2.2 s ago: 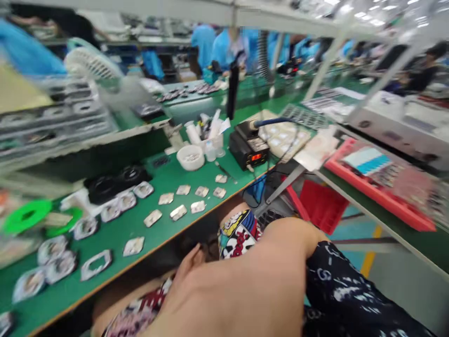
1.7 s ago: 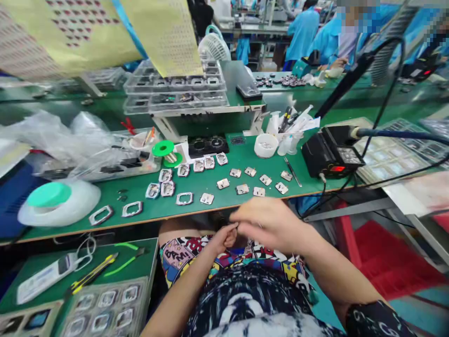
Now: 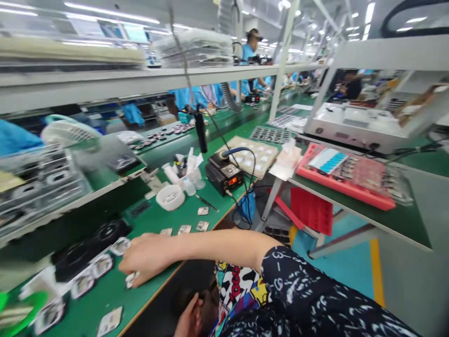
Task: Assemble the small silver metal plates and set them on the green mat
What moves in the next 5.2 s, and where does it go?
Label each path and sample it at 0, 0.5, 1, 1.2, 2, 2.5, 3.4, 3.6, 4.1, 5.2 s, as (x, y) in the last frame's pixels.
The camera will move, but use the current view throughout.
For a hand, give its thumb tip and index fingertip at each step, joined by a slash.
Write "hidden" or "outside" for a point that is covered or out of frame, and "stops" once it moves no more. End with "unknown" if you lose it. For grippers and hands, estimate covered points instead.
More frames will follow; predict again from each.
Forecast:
small silver metal plate: (131, 279) (129, 282) (129, 274) (129, 271) (130, 258) (131, 293) (140, 301) (137, 308) (143, 306) (150, 317)
right hand: (128, 280)/(134, 273) (129, 273)/(124, 276) (130, 274)/(120, 285) (127, 276)/(116, 289) (127, 262)/(115, 261) (131, 292)/(111, 296) (141, 298)/(135, 293) (138, 305)/(133, 303) (146, 298)/(140, 298) (153, 307)/(145, 309)

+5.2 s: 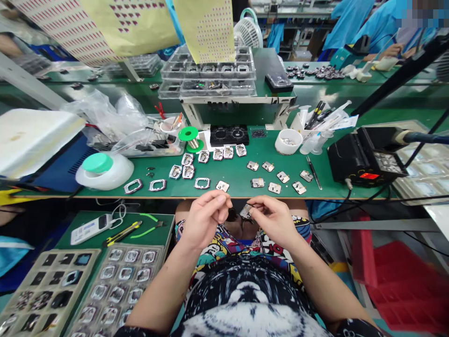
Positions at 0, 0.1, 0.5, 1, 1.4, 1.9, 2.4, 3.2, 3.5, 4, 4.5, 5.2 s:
small silver metal plate: (246, 212) (247, 213) (244, 217) (243, 223) (238, 220) (242, 213) (252, 207) (249, 210) (247, 211) (256, 208) (256, 212) (250, 217)
left hand: (226, 197)/(230, 199) (234, 203)/(236, 204) (238, 213)/(244, 213) (235, 220)/(239, 222) (226, 219)/(229, 221) (223, 217)/(228, 221) (218, 216)/(221, 220) (239, 218)/(241, 203) (241, 215)/(245, 211) (237, 216)/(233, 217) (243, 212)/(248, 213) (241, 210)/(244, 218)
right hand: (252, 209)/(247, 205) (253, 210)/(247, 206) (251, 214)/(245, 211) (247, 221)/(242, 216) (241, 216)/(239, 211) (248, 210)/(242, 208) (256, 203)/(254, 200) (254, 207)/(250, 205) (254, 209)/(248, 207) (261, 205)/(259, 202) (260, 208)/(257, 206) (254, 216)/(246, 210)

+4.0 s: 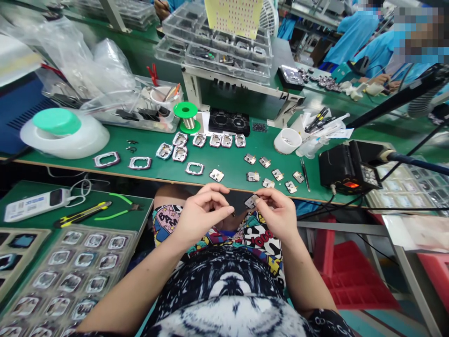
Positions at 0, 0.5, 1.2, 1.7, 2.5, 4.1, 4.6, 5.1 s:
small silver metal plate: (251, 201) (251, 205) (245, 210) (249, 208) (246, 211) (245, 207) (252, 207) (248, 207)
left hand: (233, 207)/(228, 208) (239, 204)/(244, 206) (238, 202)/(239, 210) (233, 207)/(231, 217) (234, 226)/(229, 235) unknown
right hand: (257, 199)/(254, 196) (256, 202)/(253, 199) (249, 210)/(242, 203) (251, 207)/(248, 200) (248, 209)/(245, 203) (249, 208)/(244, 200) (255, 211)/(249, 203) (252, 207)/(248, 201)

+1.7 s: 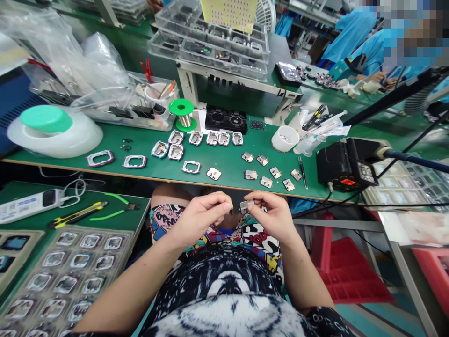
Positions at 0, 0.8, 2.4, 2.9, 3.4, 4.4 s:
left hand: (230, 205)/(228, 215) (231, 225)/(226, 234) unknown

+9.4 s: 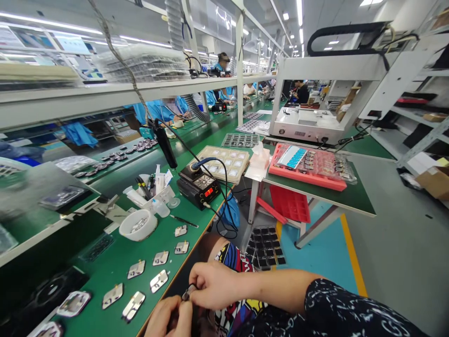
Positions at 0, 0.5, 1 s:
small silver metal plate: (188, 294) (190, 292) (200, 244)
right hand: (194, 300)/(194, 289) (193, 303)/(191, 287) (195, 251)/(201, 243)

